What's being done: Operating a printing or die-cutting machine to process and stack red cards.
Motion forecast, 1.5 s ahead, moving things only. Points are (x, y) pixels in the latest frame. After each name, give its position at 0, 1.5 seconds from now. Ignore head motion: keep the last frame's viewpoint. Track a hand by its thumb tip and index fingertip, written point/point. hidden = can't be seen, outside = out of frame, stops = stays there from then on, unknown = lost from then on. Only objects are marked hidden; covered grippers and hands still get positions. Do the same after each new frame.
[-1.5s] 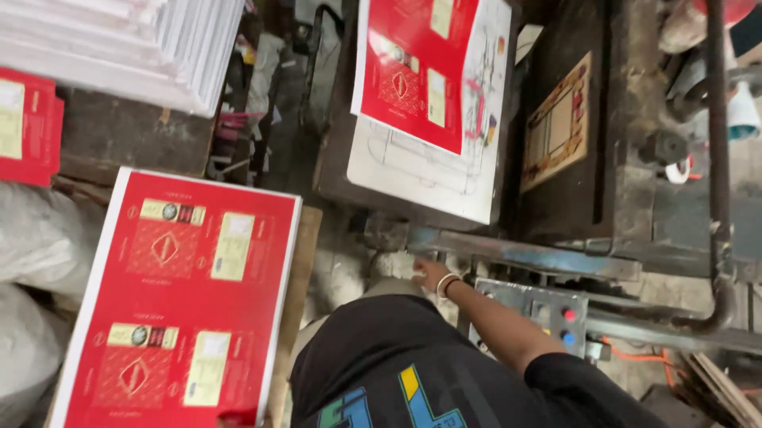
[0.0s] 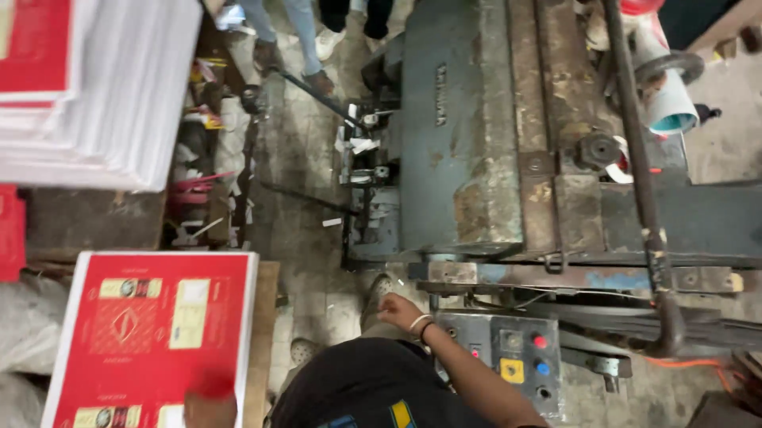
left hand: (230, 378)/(198, 360) outside
right hand: (377, 316)/(379, 308) (285, 262)/(283, 254)

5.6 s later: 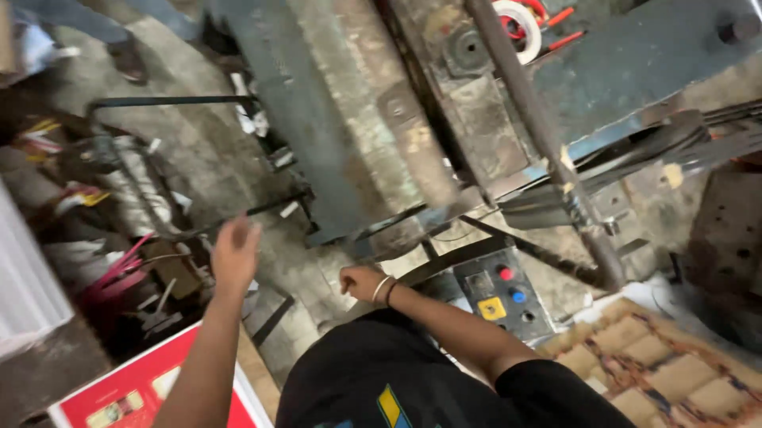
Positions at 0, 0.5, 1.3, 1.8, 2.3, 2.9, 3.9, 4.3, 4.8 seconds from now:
red printed card sheet: hidden (298, 63) outside outside outside outside hidden hidden hidden
red printed card sheet: hidden hidden (196, 154) (196, 154) (196, 154) (196, 154) outside outside outside
left hand: (257, 228)/(245, 222) (298, 104)/(285, 110) outside outside outside (388, 127)/(368, 94) outside outside outside
right hand: (351, 286)/(346, 286) (364, 282)/(361, 280) (238, 305)/(227, 298) (237, 299)/(215, 304) (315, 356)/(290, 323) (359, 306)/(358, 284) (264, 305)/(262, 300) (230, 316)/(195, 320) (249, 324)/(209, 314)

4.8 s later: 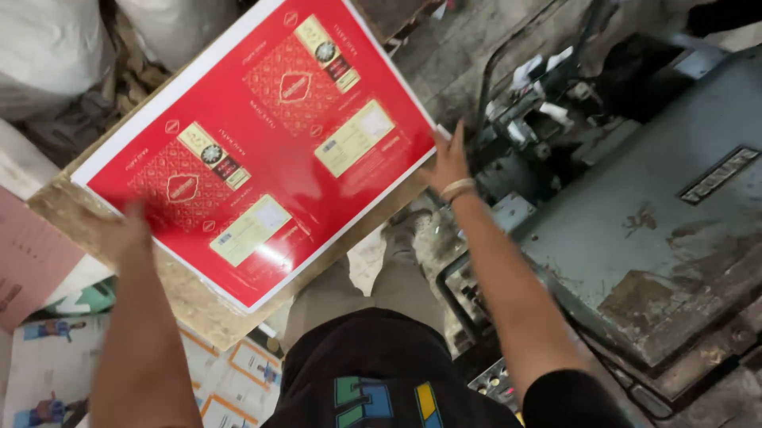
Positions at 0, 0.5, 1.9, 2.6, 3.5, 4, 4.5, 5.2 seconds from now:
red printed card sheet: (542, 41) (542, 41) (542, 41) (542, 41) (542, 41) (661, 210) (301, 197) (268, 156)
left hand: (138, 201)/(71, 211) (275, 293)/(224, 278) (274, 295)/(213, 282) (191, 244)/(182, 262) (695, 277)/(714, 248) (562, 137)/(538, 131) (97, 233)/(73, 232) (125, 186)/(81, 164)
right hand: (420, 170)/(434, 129) (463, 273)/(472, 256) (441, 263)/(433, 255) (444, 281)/(439, 275) (470, 276)/(471, 272) (483, 281)/(486, 276) (465, 170)/(451, 159) (435, 150)/(428, 138)

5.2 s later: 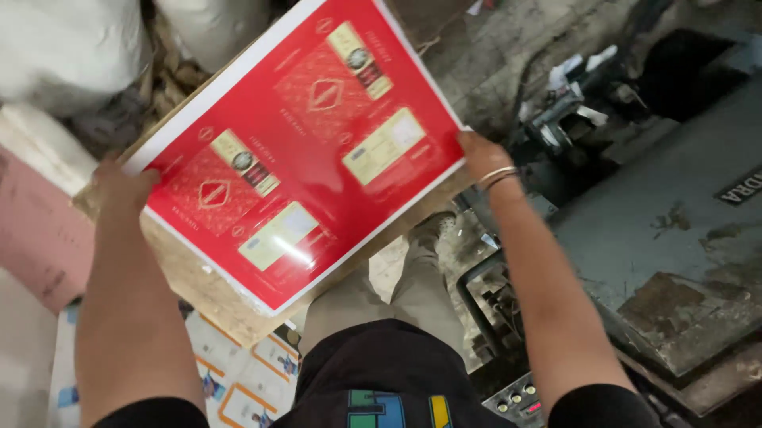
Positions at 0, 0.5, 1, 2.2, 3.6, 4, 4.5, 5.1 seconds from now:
red printed card sheet: (298, 155) (358, 126) (358, 126) hidden hidden hidden hidden hidden
red printed card sheet: hidden hidden (730, 289) (334, 178) (534, 231) stops
red printed card sheet: hidden hidden hidden (731, 221) hidden outside (657, 118) (375, 186)
left hand: (158, 177)/(117, 153) (365, 194)/(358, 177) outside (179, 197)/(130, 185) (551, 194)/(547, 159) (753, 235)/(726, 199) (489, 117)/(479, 104) (173, 155)/(173, 151)
right hand: (469, 149)/(462, 137) (450, 284)/(457, 273) (477, 288)/(476, 287) (473, 178)/(496, 165) (654, 288)/(643, 275) (672, 379)/(674, 361) (578, 283)/(578, 282) (462, 284)/(454, 276)

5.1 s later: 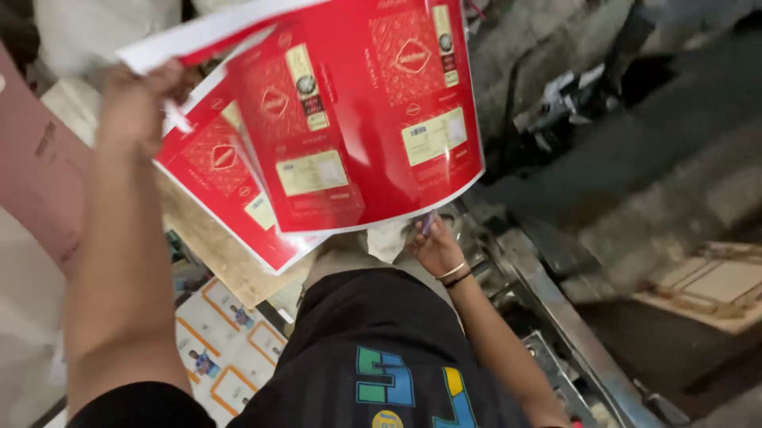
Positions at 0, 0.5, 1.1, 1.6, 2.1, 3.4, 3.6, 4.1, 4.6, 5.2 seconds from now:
red printed card sheet: (351, 113) (303, 136) (294, 126) (300, 127) (320, 133) (331, 134) (357, 126) (349, 130) (342, 136) (321, 128)
red die-cut carton piece: hidden hidden hidden hidden hidden (270, 174) (248, 184) (137, 263) (192, 234) (192, 234)
left hand: (171, 67)/(170, 66) (156, 127)/(160, 127) (157, 134)/(161, 133) (165, 124)/(180, 133) (173, 152)/(172, 153) (258, 193)/(251, 188) (231, 203)/(228, 215) (149, 290)/(136, 289) (167, 259)/(113, 280) (192, 99)/(181, 107)
right hand: (431, 224)/(424, 219) (559, 169)/(549, 169) outside outside (468, 179)/(477, 156) (423, 203)/(426, 147) (417, 204)/(424, 145) (421, 205)/(426, 145) (470, 155)/(509, 154) (490, 151)/(496, 138)

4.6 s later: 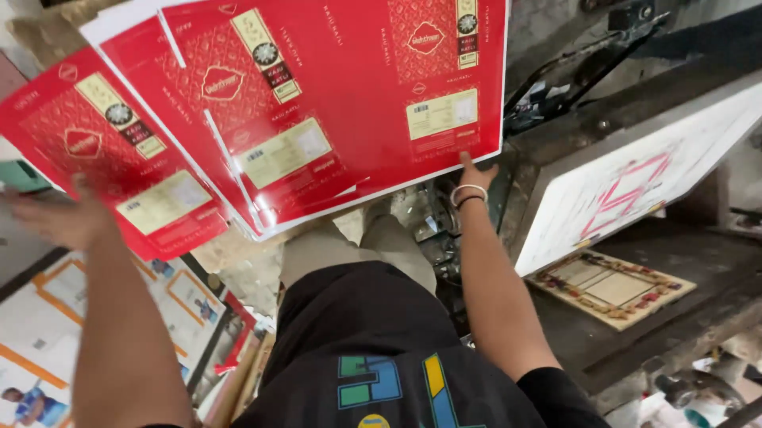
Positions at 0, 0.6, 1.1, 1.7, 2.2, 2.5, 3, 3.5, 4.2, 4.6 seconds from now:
red printed card sheet: (339, 95) (341, 85) (321, 75) (315, 85) (315, 84) (314, 71) (321, 87) (339, 80) stops
left hand: (84, 192)/outside outside (120, 15)/(105, 18) (108, 34)/(51, 12) (130, 55)/outside (124, 27)/(97, 0) (111, 34)/outside (229, 165)/(203, 150) (188, 134)/(146, 134) (269, 107)/(218, 81)
right hand: (464, 152)/(495, 159) (485, 153)/(493, 142) (484, 134)/(489, 119) (483, 111)/(529, 92) (476, 126)/(494, 109) (480, 131)/(487, 114) (479, 133)/(483, 119) (429, 189)/(463, 163) (435, 250)/(464, 237) (469, 278)/(493, 276)

